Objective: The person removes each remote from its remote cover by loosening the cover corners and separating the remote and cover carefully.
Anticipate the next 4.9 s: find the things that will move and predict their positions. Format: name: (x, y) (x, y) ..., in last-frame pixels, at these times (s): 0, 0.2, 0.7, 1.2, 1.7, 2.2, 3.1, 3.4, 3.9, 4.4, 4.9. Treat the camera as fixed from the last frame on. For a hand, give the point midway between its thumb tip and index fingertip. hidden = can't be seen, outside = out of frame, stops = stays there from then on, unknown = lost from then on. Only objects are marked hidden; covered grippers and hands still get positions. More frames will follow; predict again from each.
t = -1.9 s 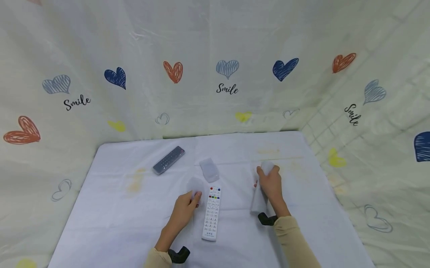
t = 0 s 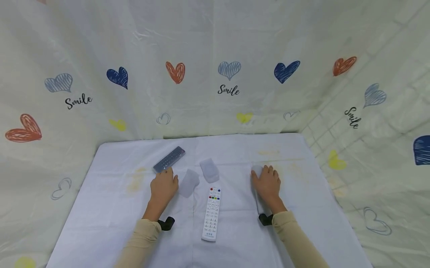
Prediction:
long translucent remote cover: (189, 183) (189, 183) (189, 183) (192, 182) (191, 183) (191, 183) (186, 189) stops
left hand: (179, 175) (175, 165) (184, 166) (192, 178) (193, 179) (188, 188) (181, 190) (177, 171) (189, 161) (235, 171) (260, 183)
right hand: (266, 170) (266, 170) (247, 173) (222, 178) (206, 180) (211, 173) (220, 181) (241, 185) (264, 192) (270, 195) (269, 204)

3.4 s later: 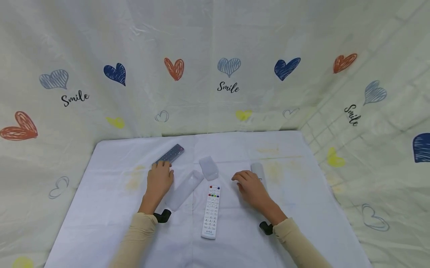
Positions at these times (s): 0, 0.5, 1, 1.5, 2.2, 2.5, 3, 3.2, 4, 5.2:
light gray remote control: (260, 183) (260, 183) (260, 183) (260, 183) (261, 187) (263, 187) (271, 181) (271, 179) (254, 197) (250, 200)
left hand: (176, 170) (189, 159) (234, 169) (260, 181) (267, 183) (269, 182) (269, 177) (271, 179) (257, 194) (218, 166)
right hand: (241, 183) (264, 189) (270, 193) (268, 202) (270, 202) (272, 198) (281, 184) (285, 179) (265, 183) (260, 185)

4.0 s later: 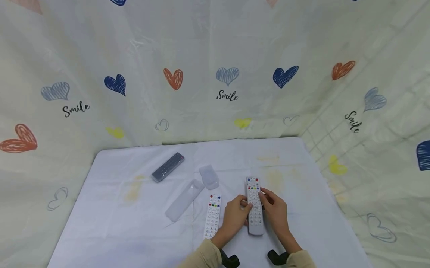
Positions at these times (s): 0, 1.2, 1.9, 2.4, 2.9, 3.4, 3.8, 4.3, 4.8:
black remote control: (168, 167) (168, 167) (168, 166) (171, 164) (174, 164) (190, 176) (201, 184) (198, 189) (197, 190)
short translucent remote cover: (168, 167) (168, 167) (168, 166) (171, 164) (174, 164) (190, 176) (201, 184) (198, 189) (196, 190)
left hand: (258, 202) (217, 174) (181, 163) (178, 163) (182, 162) (193, 170) (203, 179) (201, 184) (198, 185)
right hand: (266, 192) (261, 193) (251, 196) (245, 201) (232, 204) (220, 201) (217, 198) (220, 198) (222, 197)

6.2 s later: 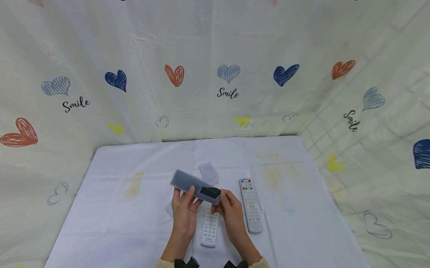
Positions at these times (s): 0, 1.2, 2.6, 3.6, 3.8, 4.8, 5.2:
black remote control: (196, 187) (196, 188) (209, 196) (215, 208) (215, 207) stops
short translucent remote cover: (195, 187) (196, 187) (207, 195) (213, 210) (213, 211) (215, 210) (214, 215)
left hand: (194, 183) (196, 185) (204, 197) (219, 211) (218, 210) (221, 207) (221, 213)
right hand: (223, 193) (220, 201) (232, 197) (228, 200) (229, 196) (232, 188) (235, 187)

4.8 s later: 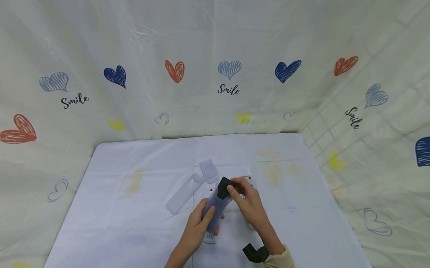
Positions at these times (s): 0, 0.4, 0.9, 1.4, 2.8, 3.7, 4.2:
black remote control: (218, 203) (219, 203) (221, 199) (226, 195) (243, 189) (239, 187) (235, 187)
short translucent remote cover: (216, 208) (215, 212) (214, 212) (215, 216) (176, 187) (166, 176) (163, 177)
left hand: (222, 204) (222, 211) (221, 213) (221, 216) (180, 183) (166, 177) (192, 178)
right hand: (233, 185) (235, 184) (239, 181) (245, 177) (263, 174) (257, 178) (244, 190)

